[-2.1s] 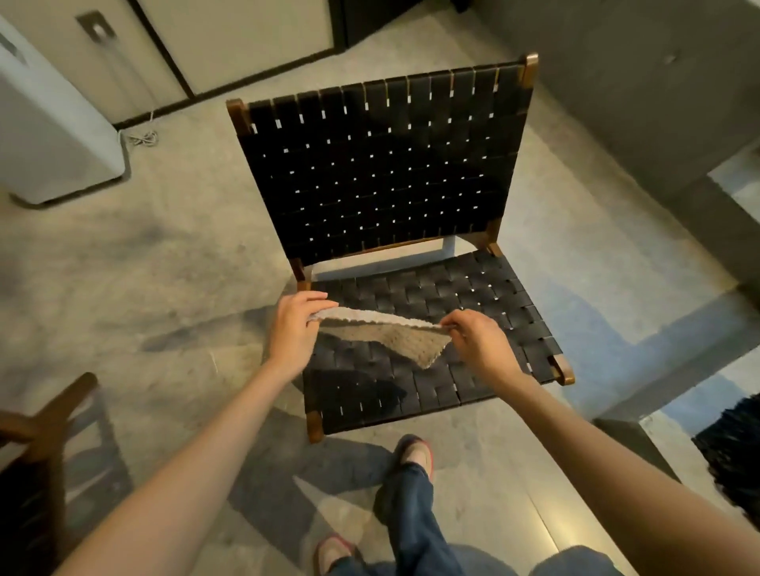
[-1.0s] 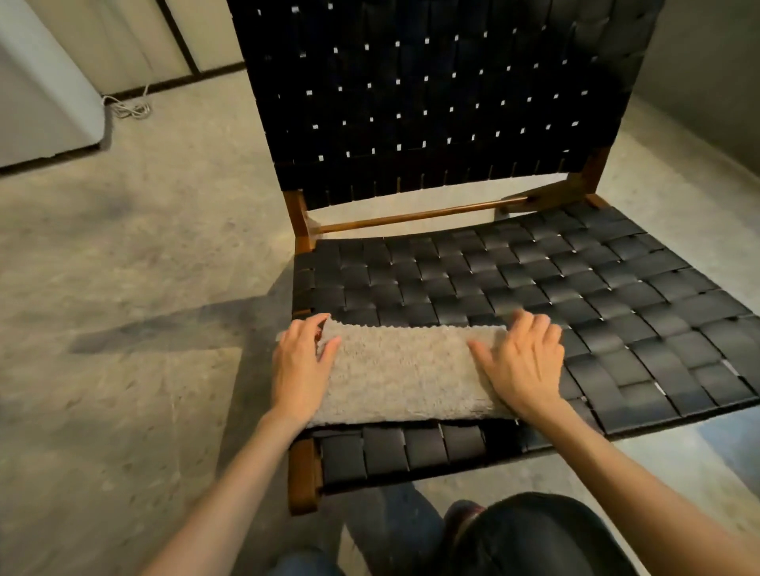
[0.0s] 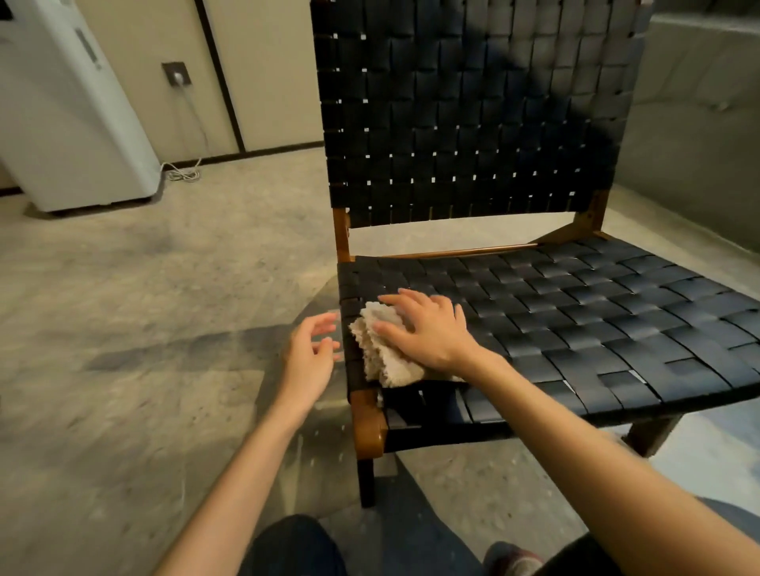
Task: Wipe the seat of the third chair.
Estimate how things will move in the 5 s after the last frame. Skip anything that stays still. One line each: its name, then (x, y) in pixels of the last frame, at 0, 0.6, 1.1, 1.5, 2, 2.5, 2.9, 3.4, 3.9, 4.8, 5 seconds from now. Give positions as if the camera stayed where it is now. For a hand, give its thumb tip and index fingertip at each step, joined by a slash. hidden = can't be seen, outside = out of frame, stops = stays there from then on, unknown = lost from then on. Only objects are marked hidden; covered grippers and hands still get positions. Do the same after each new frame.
beige fluffy cleaning cloth: (398, 348) (412, 392) (393, 334) (377, 284) (374, 268) (382, 300) (419, 362) (438, 356) (402, 281) (427, 313) (437, 334)
left hand: (324, 336)/(336, 313) (341, 334)/(339, 310) (331, 311)/(322, 292) (341, 290)/(335, 281) (345, 271)/(333, 265) (344, 293)/(339, 280) (361, 318)/(359, 298) (376, 314)/(371, 294) (371, 283)/(366, 266) (376, 297)/(370, 279) (386, 310)/(379, 291)
right hand: (373, 323)/(377, 298) (372, 373)/(371, 343) (365, 307)/(359, 291) (354, 263)/(350, 256) (351, 248)/(355, 247) (367, 287)/(360, 284) (392, 349)/(386, 338) (412, 334)/(404, 321) (385, 263)/(382, 261) (400, 298)/(413, 311) (409, 320)/(420, 335)

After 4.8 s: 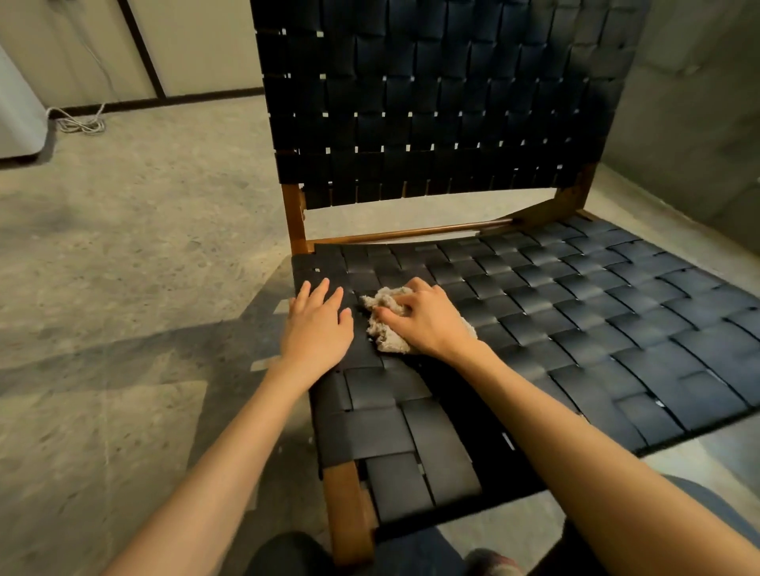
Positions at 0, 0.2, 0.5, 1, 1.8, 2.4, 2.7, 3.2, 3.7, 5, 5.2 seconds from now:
beige fluffy cleaning cloth: (410, 322) (426, 355) (487, 436) (518, 421) (442, 320) (400, 256) (406, 282) (509, 404) (447, 291) (462, 306) (523, 373)
left hand: (347, 305)/(337, 279) (362, 327)/(350, 298) (402, 359)/(391, 325) (403, 352)/(396, 322) (369, 306)/(378, 297) (364, 304)/(368, 285) (366, 304)/(369, 286) (370, 311)/(366, 290) (387, 317)/(379, 292) (395, 307)/(384, 281) (426, 330)/(408, 302)
right hand: (378, 307)/(392, 318) (392, 340)/(405, 355) (450, 416)/(463, 423) (473, 383)/(473, 386) (411, 297)/(413, 290) (376, 234)/(382, 232) (382, 267)/(384, 265) (474, 391)/(458, 382) (425, 281)/(424, 271) (440, 294)/(433, 288) (492, 359)/(476, 349)

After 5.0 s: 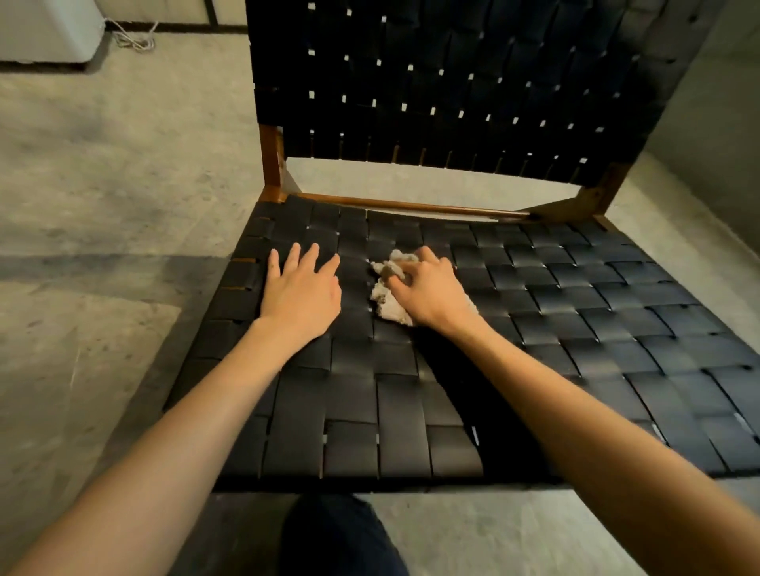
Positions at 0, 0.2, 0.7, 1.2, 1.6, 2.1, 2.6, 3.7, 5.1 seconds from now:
beige fluffy cleaning cloth: (413, 290) (438, 372) (502, 397) (450, 262) (468, 231) (479, 283) (546, 418) (507, 244) (703, 408)
left hand: (333, 273)/(333, 246) (352, 303)/(348, 272) (399, 321)/(394, 287) (403, 270)/(393, 235) (406, 255)/(398, 227) (408, 260)/(398, 233) (461, 321)/(454, 290) (489, 278)/(482, 248) (582, 355)/(557, 315)
right hand: (389, 271)/(390, 264) (404, 349)/(401, 335) (464, 363)/(465, 346) (429, 242)/(432, 231) (451, 209)/(457, 209) (456, 265)/(458, 262) (512, 389)/(502, 370) (491, 219)/(490, 217) (677, 367)/(672, 359)

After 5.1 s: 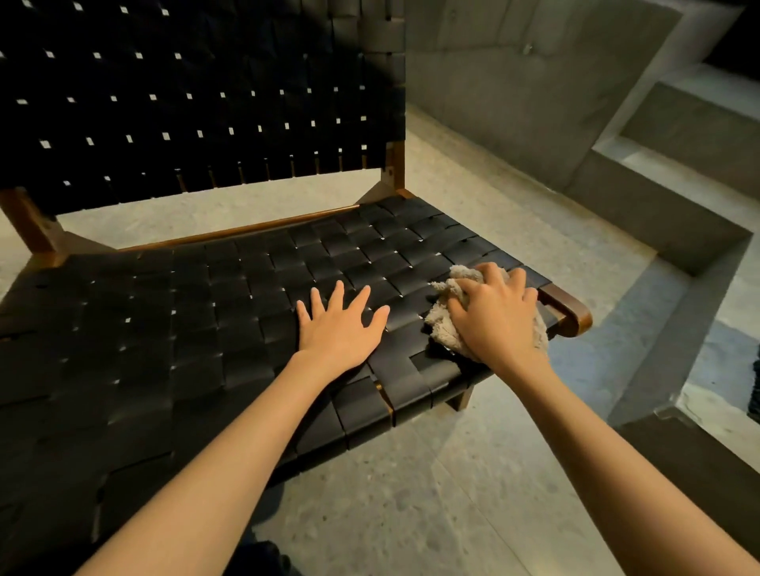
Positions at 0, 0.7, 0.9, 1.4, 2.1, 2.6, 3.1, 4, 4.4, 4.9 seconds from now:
beige fluffy cleaning cloth: (481, 314) (383, 232) (376, 220) (407, 214) (506, 300) (485, 293) (425, 307) (434, 251) (401, 254) (345, 251)
left hand: (385, 307)/(366, 282) (360, 264)/(347, 243) (358, 263)/(345, 238) (356, 263)/(344, 241) (346, 307)/(340, 283) (318, 322)/(315, 298) (311, 320)/(306, 296) (295, 283)/(292, 260) (287, 276)/(281, 250) (277, 261)/(269, 239)
right hand: (452, 288)/(454, 284) (355, 221)/(359, 217) (351, 205)/(356, 203) (388, 204)/(395, 201) (489, 279)/(487, 277) (459, 279)/(457, 265) (376, 301)/(374, 284) (398, 237)/(411, 229) (362, 247)/(366, 228) (309, 245)/(311, 231)

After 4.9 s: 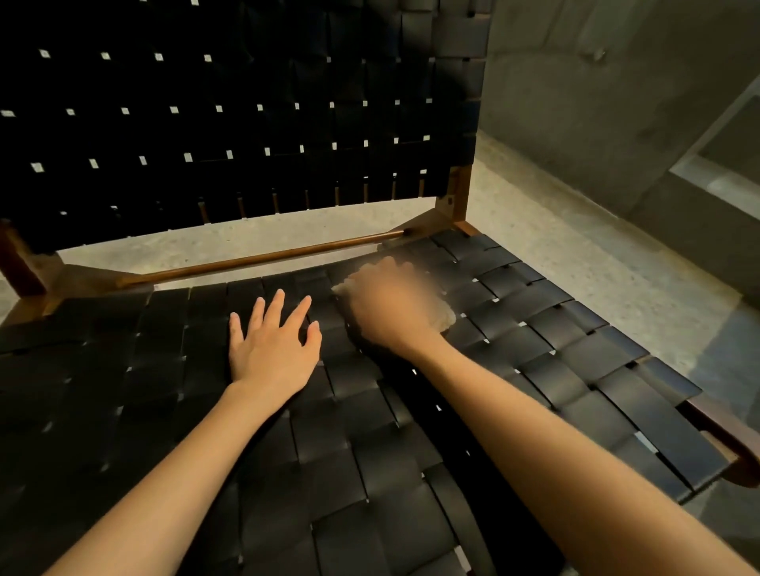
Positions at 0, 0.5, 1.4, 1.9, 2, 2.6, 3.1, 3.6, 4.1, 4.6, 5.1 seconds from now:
beige fluffy cleaning cloth: (397, 304) (420, 262) (296, 305) (373, 322) (369, 330) (381, 383) (295, 493) outside outside (3, 490) (157, 403)
left hand: (314, 319)/(305, 286) (287, 319)/(282, 287) (94, 388)/(102, 342) (53, 445)/(59, 386) (50, 453)/(57, 392) (1, 558)/(6, 471) outside outside outside outside outside
right hand: (353, 296)/(356, 275) (394, 241)/(402, 234) (256, 287)/(272, 281) (326, 316)/(339, 287) (327, 317)/(346, 299) (330, 366)/(345, 338) (227, 480)/(240, 443) outside outside outside (91, 393)/(106, 356)

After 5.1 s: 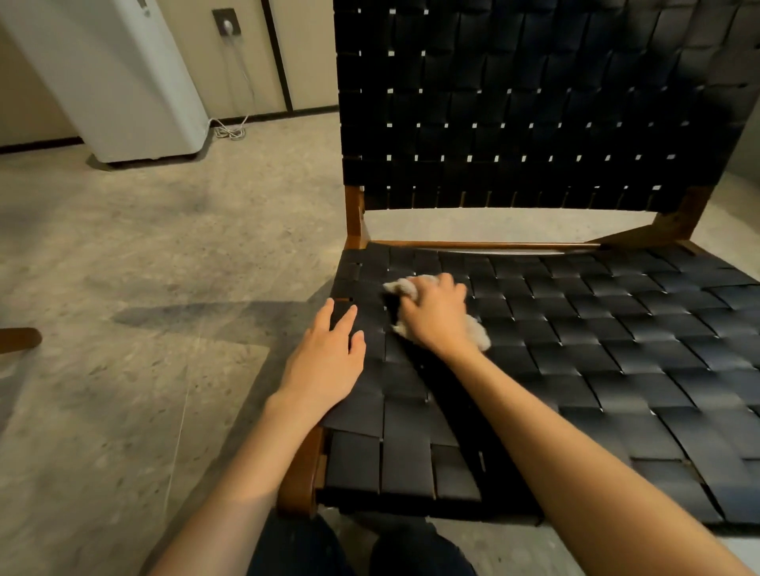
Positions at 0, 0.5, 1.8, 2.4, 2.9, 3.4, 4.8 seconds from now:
beige fluffy cleaning cloth: (436, 312) (458, 281) (390, 281) (376, 246) (369, 279) (335, 424) (471, 458)
left hand: (361, 327)/(353, 296) (371, 300)/(358, 269) (354, 321)/(350, 294) (355, 318)/(349, 286) (311, 333)/(312, 307) (234, 405)/(241, 363) (424, 428)/(430, 392)
right hand: (407, 294)/(411, 276) (431, 263)/(439, 255) (364, 268)/(354, 253) (343, 230)/(349, 225) (338, 269)/(338, 276) (293, 472)/(279, 448) (492, 443)/(493, 406)

